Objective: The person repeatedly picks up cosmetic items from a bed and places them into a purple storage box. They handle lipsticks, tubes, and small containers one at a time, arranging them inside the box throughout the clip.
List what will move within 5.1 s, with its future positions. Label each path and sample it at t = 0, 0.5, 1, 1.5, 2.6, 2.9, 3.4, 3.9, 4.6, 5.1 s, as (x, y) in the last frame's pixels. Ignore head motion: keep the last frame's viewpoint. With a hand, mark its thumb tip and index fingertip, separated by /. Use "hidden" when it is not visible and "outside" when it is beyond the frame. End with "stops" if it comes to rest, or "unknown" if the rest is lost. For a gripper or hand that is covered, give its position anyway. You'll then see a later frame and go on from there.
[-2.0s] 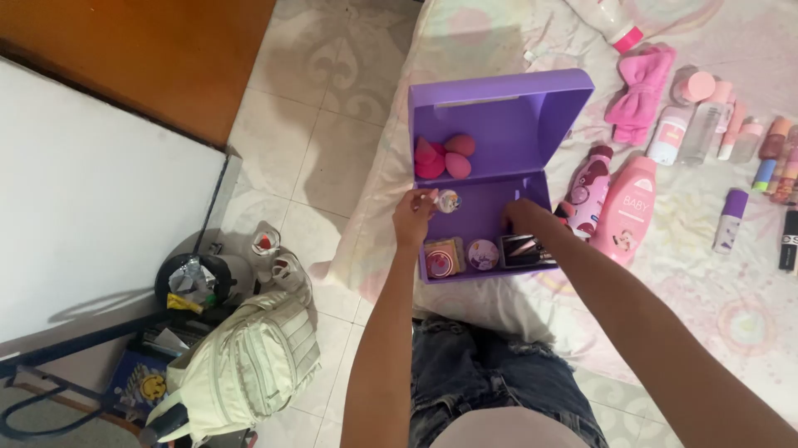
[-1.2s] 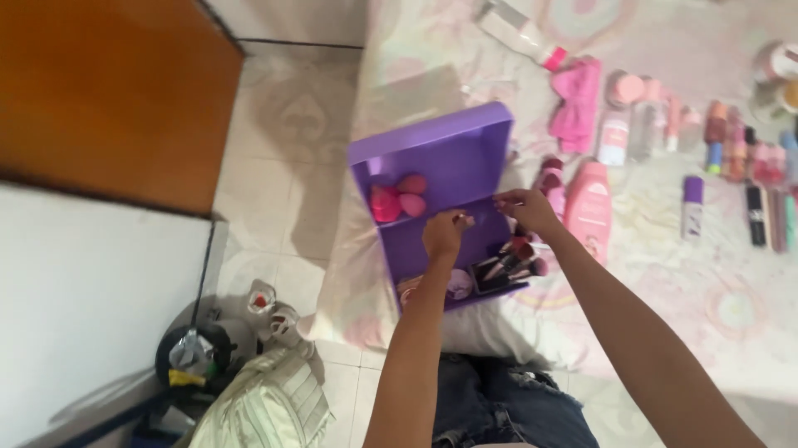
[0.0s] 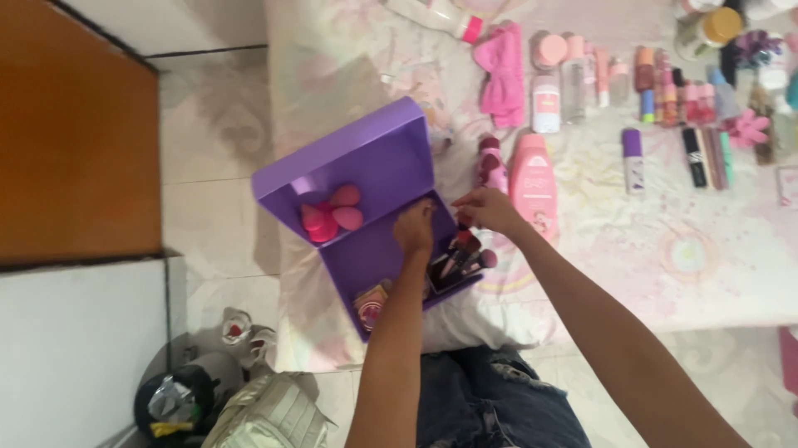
small clear glass bottle: (432, 212) (427, 203) (426, 207) (439, 184) stops
white bottle with purple cap: (632, 161) (632, 161) (632, 161) (632, 161) (627, 151) (616, 151) (507, 151) (403, 205) (404, 205) (428, 206)
left hand: (432, 206)/(430, 203) (427, 205)/(427, 199) (435, 217)/(428, 207) (549, 207)/(551, 196) (623, 186)/(617, 180) (617, 177)/(610, 176) (504, 178)/(500, 166) (401, 217)/(397, 207) (402, 217)/(393, 203) (412, 207)/(401, 192)
right hand: (467, 208)/(457, 203) (468, 210)/(463, 202) (506, 227)/(504, 221) (618, 246)/(611, 237) (643, 171)/(639, 165) (641, 175)/(633, 167) (528, 170)/(516, 151) (413, 213)/(406, 198) (415, 208)/(407, 189) (439, 215)/(441, 196)

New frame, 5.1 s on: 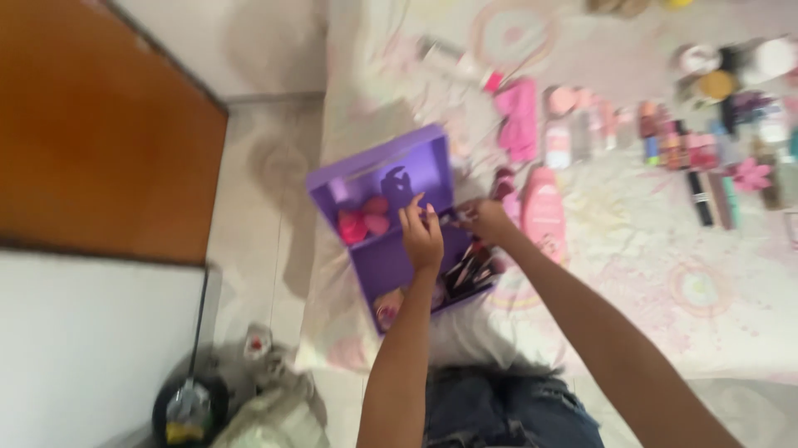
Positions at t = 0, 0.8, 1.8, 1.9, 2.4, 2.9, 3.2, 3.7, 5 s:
white bottle with purple cap: (446, 219) (444, 192) stops
mint green mascara tube: (732, 202) (732, 202) (727, 168) (720, 158) (506, 170) (400, 238) (395, 245) (385, 252) (401, 240)
left hand: (429, 207)/(421, 194) (662, 208)/(659, 206) (704, 177)/(697, 177) (705, 168)/(699, 168) (493, 178)/(495, 180) (351, 243)/(362, 240) (342, 260)/(354, 256) (344, 257)/(356, 257) (347, 254)/(358, 253)
right hand: (455, 224)/(458, 208) (684, 212)/(687, 208) (734, 177)/(724, 182) (724, 170)/(713, 173) (518, 183)/(511, 181) (403, 247)/(409, 245) (396, 255)/(401, 254) (386, 262)/(391, 256) (398, 255)/(394, 253)

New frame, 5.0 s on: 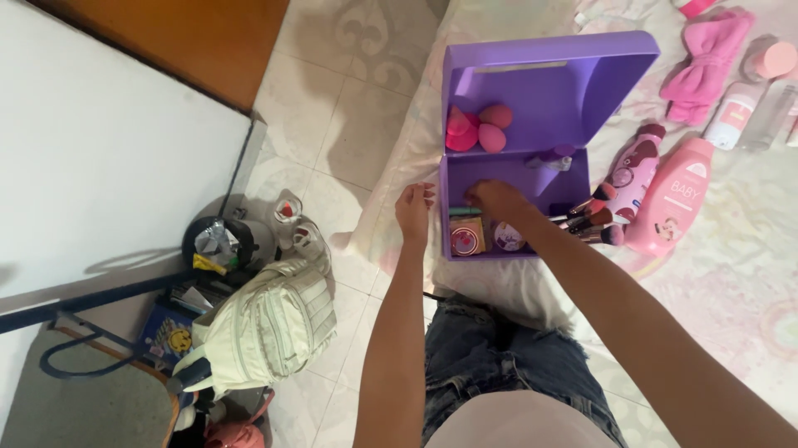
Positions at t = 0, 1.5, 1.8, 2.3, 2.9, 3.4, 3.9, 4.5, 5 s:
slim mauve makeup pen: hidden outside outside outside (557, 147) (494, 193) (497, 202) (462, 186) (462, 186)
left hand: (419, 183)/(431, 187) outside outside outside (510, 155)/(499, 152) (464, 205)/(464, 201) (473, 206)/(473, 200) (475, 193)/(481, 187) (602, 214)/(617, 206)
right hand: (470, 202)/(465, 197) outside outside outside (616, 151)/(610, 142) (518, 184)/(516, 182) (505, 204)/(511, 196) (530, 195)/(529, 186) (690, 232)/(694, 215)

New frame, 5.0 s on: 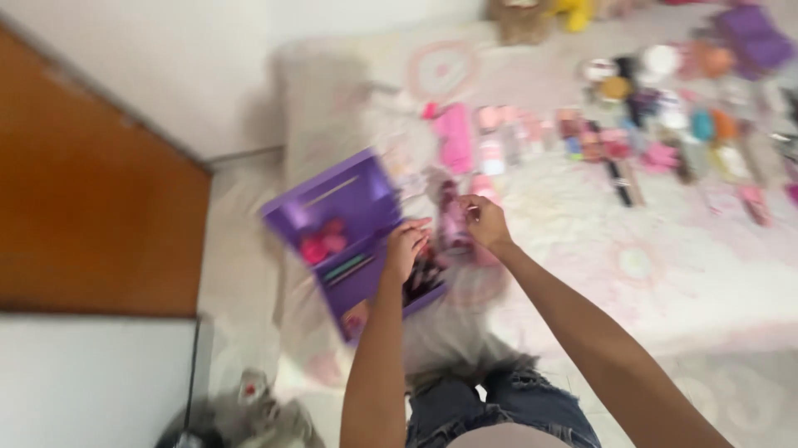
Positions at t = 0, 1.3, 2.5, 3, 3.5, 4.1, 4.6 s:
black mascara with white lettering: (618, 183) (586, 184) (386, 257) (352, 276) (362, 282) (344, 278) (344, 278)
left hand: (417, 228)/(423, 219) (581, 206)/(586, 208) (352, 255)/(348, 243) (324, 287)/(333, 293) (337, 282)/(342, 284) (336, 261)/(347, 256) (423, 224)/(431, 243)
right hand: (465, 209)/(459, 199) (591, 202)/(598, 201) (417, 262)/(411, 255) (372, 261)/(373, 260) (368, 267)/(374, 268) (383, 244)/(385, 249) (451, 233)/(445, 230)

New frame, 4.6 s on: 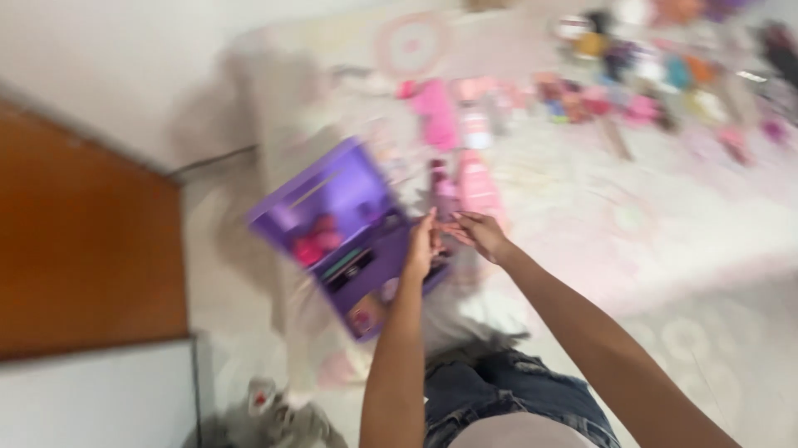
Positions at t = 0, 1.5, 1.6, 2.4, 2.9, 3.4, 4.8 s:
beige concealer with black cap: (579, 96) (579, 96) (579, 96) (561, 131) (457, 192) (358, 310) (366, 323)
left hand: (432, 212)/(442, 229) (567, 143)/(573, 146) (567, 142)/(573, 146) (549, 129)/(539, 126) (425, 203)/(422, 205) (324, 338)/(335, 332) (353, 342)/(349, 348)
right hand: (461, 216)/(453, 215) (590, 133)/(584, 135) (591, 132)/(592, 129) (579, 139)/(579, 131) (496, 180)/(484, 172) (385, 295)/(382, 291) (383, 321)/(380, 320)

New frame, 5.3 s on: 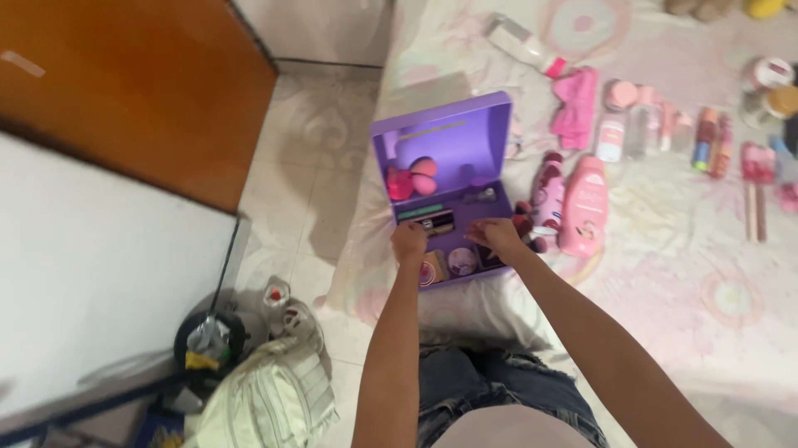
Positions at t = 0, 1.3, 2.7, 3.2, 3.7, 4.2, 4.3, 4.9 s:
slim peach lip gloss tube: (714, 149) (714, 149) (727, 171) outside (535, 150) (443, 211) (444, 219) (448, 253)
left hand: (415, 224)/(417, 224) (702, 177)/(694, 177) (707, 197)/(700, 190) (751, 139)/(740, 120) (554, 172)/(550, 162) (443, 218)/(449, 217) (437, 222)/(442, 223) (419, 252)/(425, 245)
right hand: (480, 223)/(472, 223) (749, 189)/(736, 186) (755, 147)/(747, 139) outside (584, 186)/(562, 165) (479, 212)/(471, 206) (477, 216)/(470, 211) (461, 243)/(464, 248)

